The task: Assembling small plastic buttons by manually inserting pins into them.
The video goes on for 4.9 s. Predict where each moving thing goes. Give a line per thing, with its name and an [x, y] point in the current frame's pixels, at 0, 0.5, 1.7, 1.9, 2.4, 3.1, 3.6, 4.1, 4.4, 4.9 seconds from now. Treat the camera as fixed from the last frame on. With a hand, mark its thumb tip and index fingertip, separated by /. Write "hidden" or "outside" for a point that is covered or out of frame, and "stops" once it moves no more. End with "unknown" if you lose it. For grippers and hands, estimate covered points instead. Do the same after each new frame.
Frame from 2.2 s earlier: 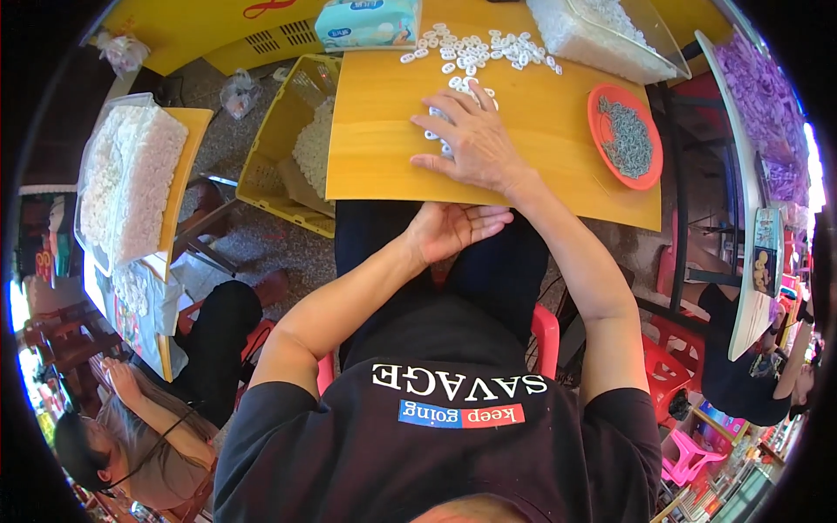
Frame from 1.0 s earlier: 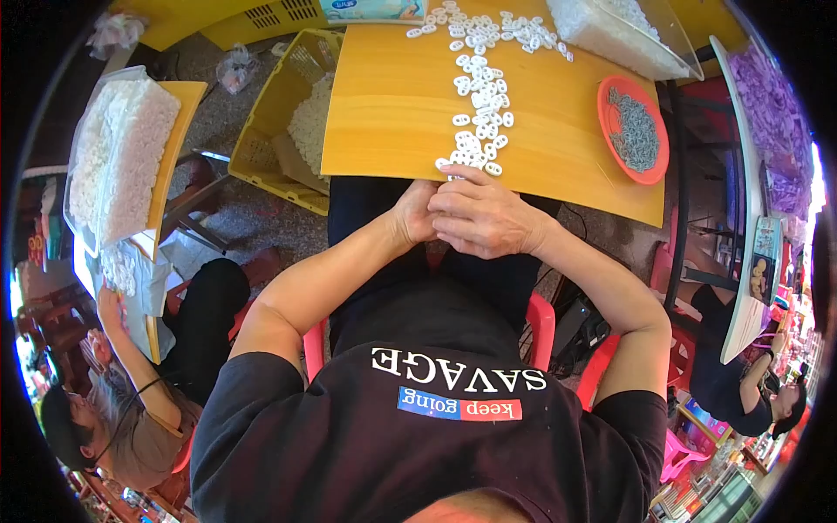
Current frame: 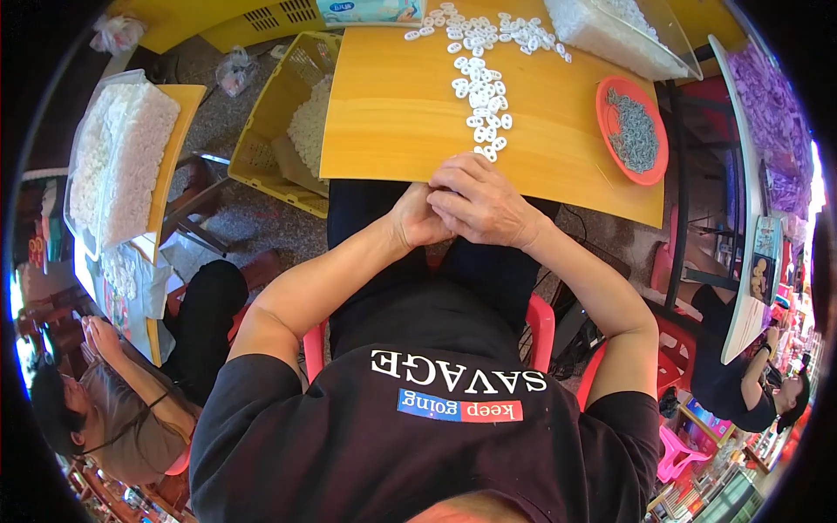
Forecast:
handful of white plastic buttons: [458, 188] [462, 200] [451, 195] [454, 200] [454, 199] [438, 200] [432, 194] [443, 197] stops
left hand: [448, 161]/[474, 167] [455, 152]/[498, 170] [460, 157]/[498, 175] [449, 151]/[484, 157] [445, 154]/[481, 162] [444, 156]/[476, 161] [436, 159]/[460, 161] [438, 164]/[461, 173] [438, 152]/[472, 160] [435, 152]/[467, 155]
right hand: [448, 209]/[442, 197] [495, 129]/[506, 106] [451, 214]/[471, 170] [469, 194]/[476, 160] [441, 129]/[454, 104] [407, 181]/[423, 130] [432, 202]/[428, 192] [432, 228]/[426, 220] [480, 140]/[485, 120] [440, 141]/[452, 112]

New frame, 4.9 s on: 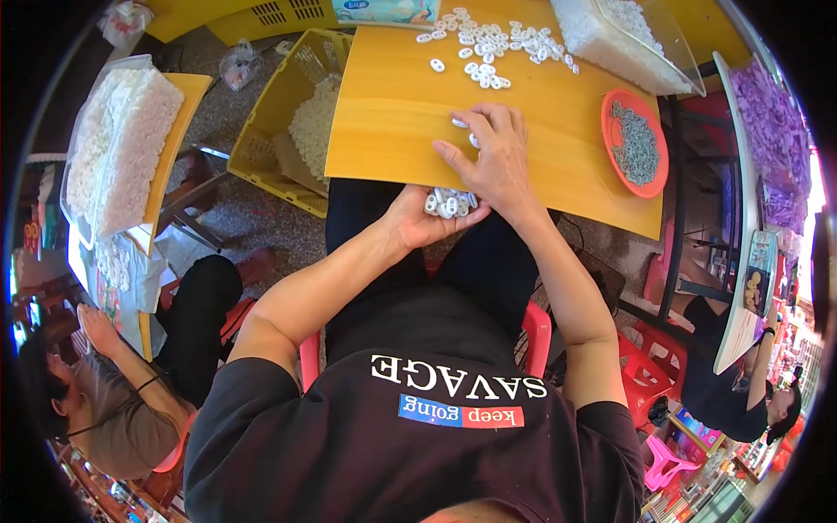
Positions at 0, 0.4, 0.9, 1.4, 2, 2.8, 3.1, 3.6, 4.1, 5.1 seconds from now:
handful of white plastic buttons: [450, 203] [440, 202] [444, 198] [437, 204] [473, 237] hidden hidden [584, 97] [582, 95] [785, 276]
left hand: [440, 155]/[471, 160] [442, 155]/[464, 159] [445, 163]/[463, 172] [446, 176]/[477, 192] [473, 206]/[497, 209] [605, 88]/[606, 78] [618, 97]/[609, 61] [595, 33]/[616, 40] [603, 12]/[616, 18] [535, 97]/[541, 110]
right hand: [446, 144]/[460, 116] [446, 164]/[453, 157] [435, 211]/[435, 202] [425, 243]/[424, 236] [521, 260]/[525, 238] [628, 102]/[613, 73] [621, 105]/[606, 61] [618, 98]/[612, 79] [607, 101]/[606, 85] [790, 291]/[794, 283]

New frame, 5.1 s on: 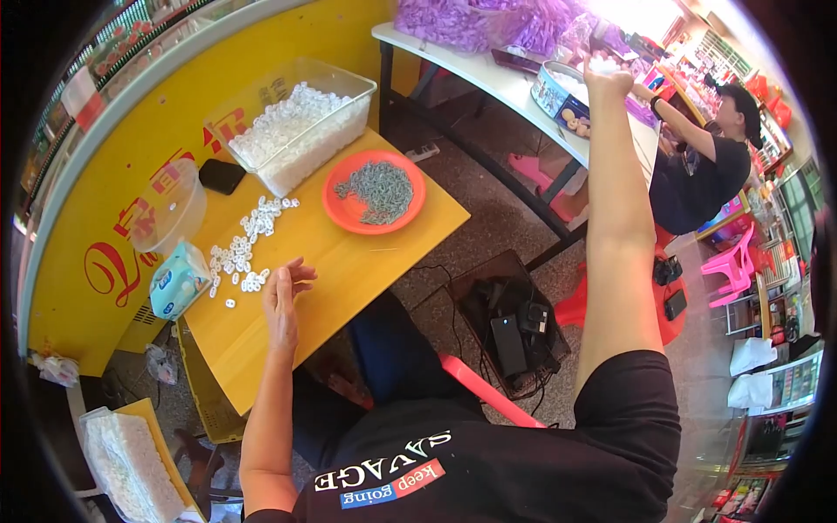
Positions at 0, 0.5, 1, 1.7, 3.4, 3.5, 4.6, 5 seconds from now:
left hand: [280, 269]/[300, 261] [266, 285]/[285, 278] [274, 309]/[283, 300] [266, 292]/[224, 279] unknown
right hand: [621, 65]/[615, 57] [634, 59]/[619, 55] [585, 31]/[573, 29] [276, 260]/[270, 252] [278, 268]/[253, 260] [281, 257]/[257, 248] [284, 264]/[257, 260] [261, 238]/[247, 230]

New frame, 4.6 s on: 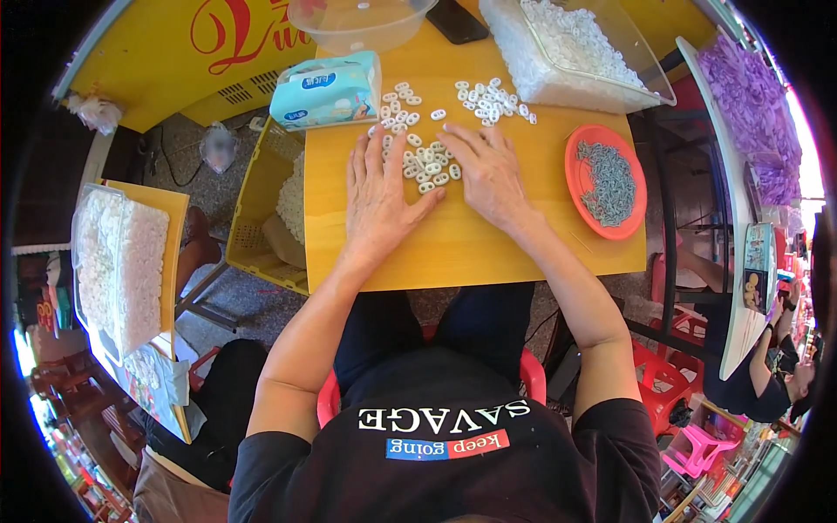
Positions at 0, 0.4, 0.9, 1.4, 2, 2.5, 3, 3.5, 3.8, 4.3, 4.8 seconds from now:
small pile of white plastic buttons: [490, 101] [492, 96] [493, 107] [489, 140] [492, 154] [505, 155] stops
white oval button: hidden hidden hidden hidden hidden hidden hidden hidden hidden [480, 197] [481, 218]
right hand: [471, 163]/[447, 136] [464, 117]/[456, 96] [463, 103]/[466, 97] [473, 143]/[480, 118] [476, 147]/[486, 127] [519, 148]/[520, 135] [504, 182]/[506, 176] [486, 177]/[493, 175] [490, 189]/[489, 183] [485, 193]/[480, 181] [493, 225]/[483, 212]

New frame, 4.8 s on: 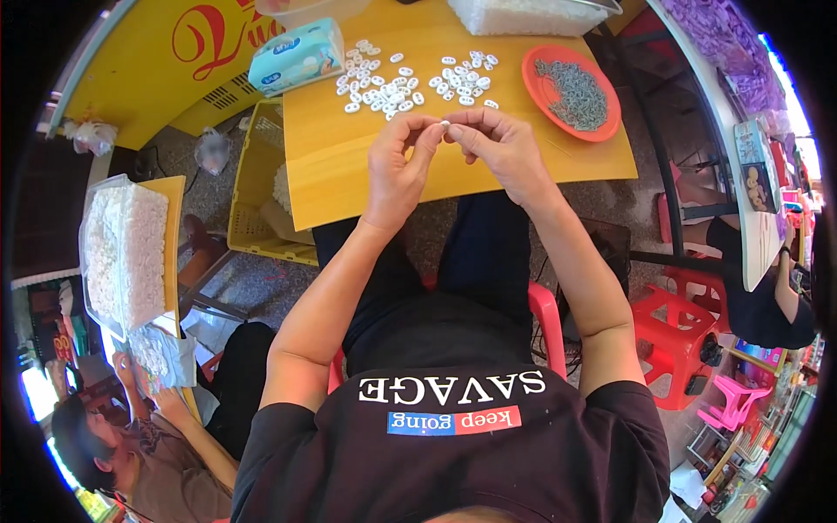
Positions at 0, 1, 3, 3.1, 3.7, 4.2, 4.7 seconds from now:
white oval button: [445, 126] [456, 142] [458, 141] stops
left hand: [442, 132]/[437, 126] [453, 147]/[453, 146] stops
right hand: [457, 127]/[447, 122] [465, 147]/[463, 142] [554, 88]/[556, 85] [554, 88]/[557, 86] [584, 75]/[573, 66] stops

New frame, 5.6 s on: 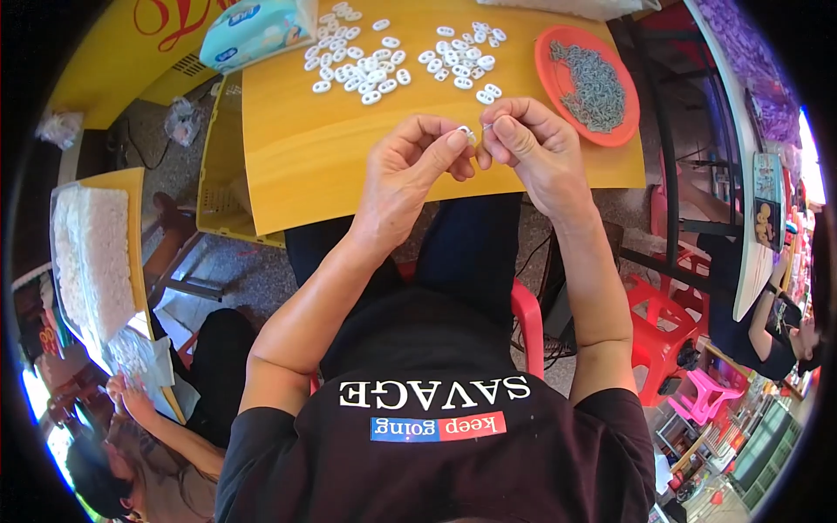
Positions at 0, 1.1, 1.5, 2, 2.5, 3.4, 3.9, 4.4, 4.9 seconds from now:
white oval button: [467, 133] [444, 150] [441, 151] [444, 152] [446, 153] [430, 151] [433, 139] stops
small metal pin: [485, 127] [453, 145] [460, 142] [455, 149] [451, 152] [436, 150] [437, 139] stops
white oval button: [485, 97] [485, 97] [485, 97] [485, 97] [485, 97] [485, 97] [485, 97] [483, 98] [475, 123]
left hand: [457, 135]/[463, 135] [428, 156]/[439, 148] [425, 152]/[438, 148] [431, 155]/[439, 153] [440, 158]/[441, 156] [427, 156]/[429, 158] [433, 144]/[434, 146] [429, 142]/[429, 145] [422, 141]/[428, 142]
right hand: [503, 120]/[483, 118] [462, 146]/[454, 134] [473, 141]/[457, 137] [466, 146]/[460, 147] [461, 155]/[466, 151] [447, 151]/[452, 150] [449, 139]/[450, 139] [490, 104]/[489, 95] [492, 122]/[495, 114]

